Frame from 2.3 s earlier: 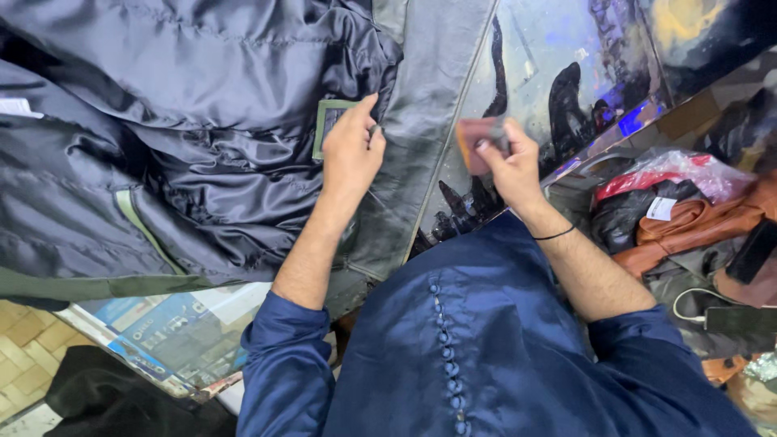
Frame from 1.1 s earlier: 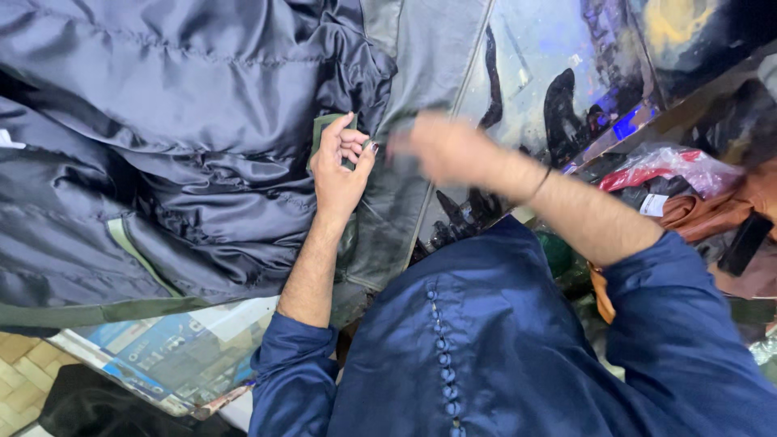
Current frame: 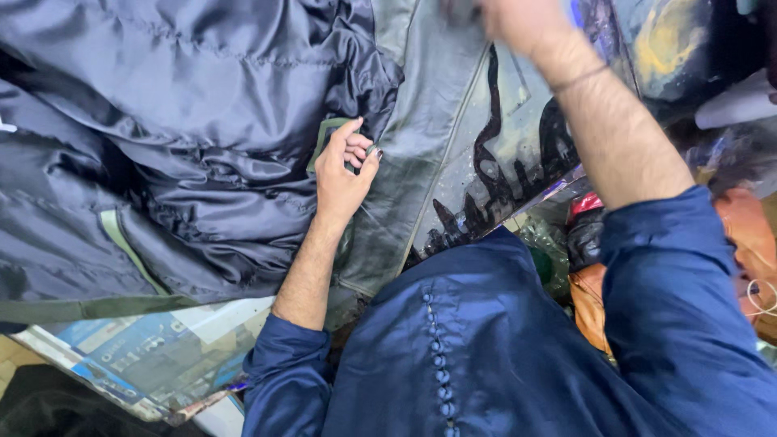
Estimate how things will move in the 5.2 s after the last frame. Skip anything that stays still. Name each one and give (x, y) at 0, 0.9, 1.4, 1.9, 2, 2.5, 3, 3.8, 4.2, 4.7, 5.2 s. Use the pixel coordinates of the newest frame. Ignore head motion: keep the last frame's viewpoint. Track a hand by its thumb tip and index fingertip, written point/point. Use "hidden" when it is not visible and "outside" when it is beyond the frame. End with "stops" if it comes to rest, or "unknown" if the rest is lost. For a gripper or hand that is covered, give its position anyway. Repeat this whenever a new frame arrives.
orange-brown and grey sponge: hidden hidden (424, 142) (449, 113) (443, 128) (427, 114) (384, 193) (418, 162) (445, 123) (439, 136) (430, 143)
left hand: (375, 152)/(359, 120) (373, 164)/(362, 136) (374, 151)/(343, 115) (373, 167)/(360, 124) (375, 163)/(368, 121) (368, 166)/(365, 119) (367, 130)/(370, 101) (361, 163)/(340, 127) (359, 166)/(346, 132) (379, 151)/(375, 119) (372, 142)/(352, 120)

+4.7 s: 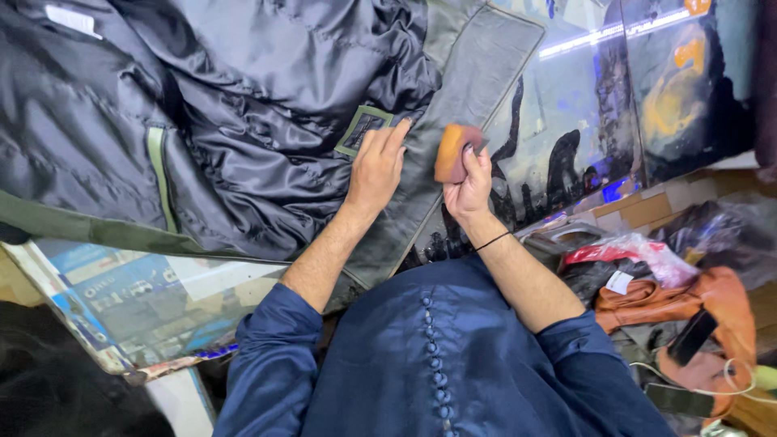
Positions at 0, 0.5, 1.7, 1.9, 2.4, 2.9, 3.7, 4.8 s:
orange-brown and grey sponge: (459, 153) (449, 158) (404, 185) (452, 131) (481, 129) (415, 182) (407, 190) (341, 245)
left hand: (403, 151)/(407, 119) (396, 145)/(384, 121) (368, 110)/(402, 113) (370, 109)/(403, 111) (390, 136)/(391, 119) (378, 159)/(375, 159) (350, 206)/(339, 200) (334, 225)/(332, 215)
right hand: (470, 146)/(467, 129) (460, 153)/(458, 138) (420, 192)/(405, 172) (444, 138)/(447, 124) (468, 132)/(477, 124) (421, 199)/(411, 184) (436, 182)/(410, 174) (349, 256)/(335, 254)

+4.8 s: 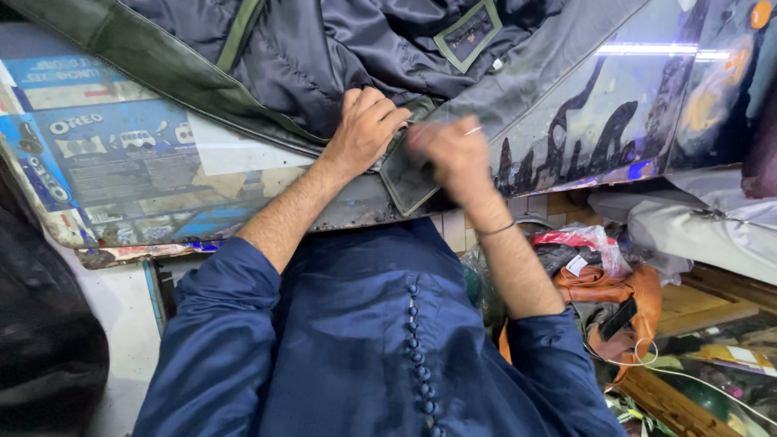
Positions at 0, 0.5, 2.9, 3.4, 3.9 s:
orange-brown and grey sponge: (419, 143) (437, 193) (491, 102) (490, 120) hidden
left hand: (401, 126)/(407, 112) (397, 137)/(408, 122) (414, 87)/(411, 85) (397, 158)/(416, 144) (342, 197)/(343, 178)
right hand: (422, 158)/(408, 152) (446, 199)/(431, 188) (481, 115)/(469, 100) (523, 120)/(506, 110) unknown

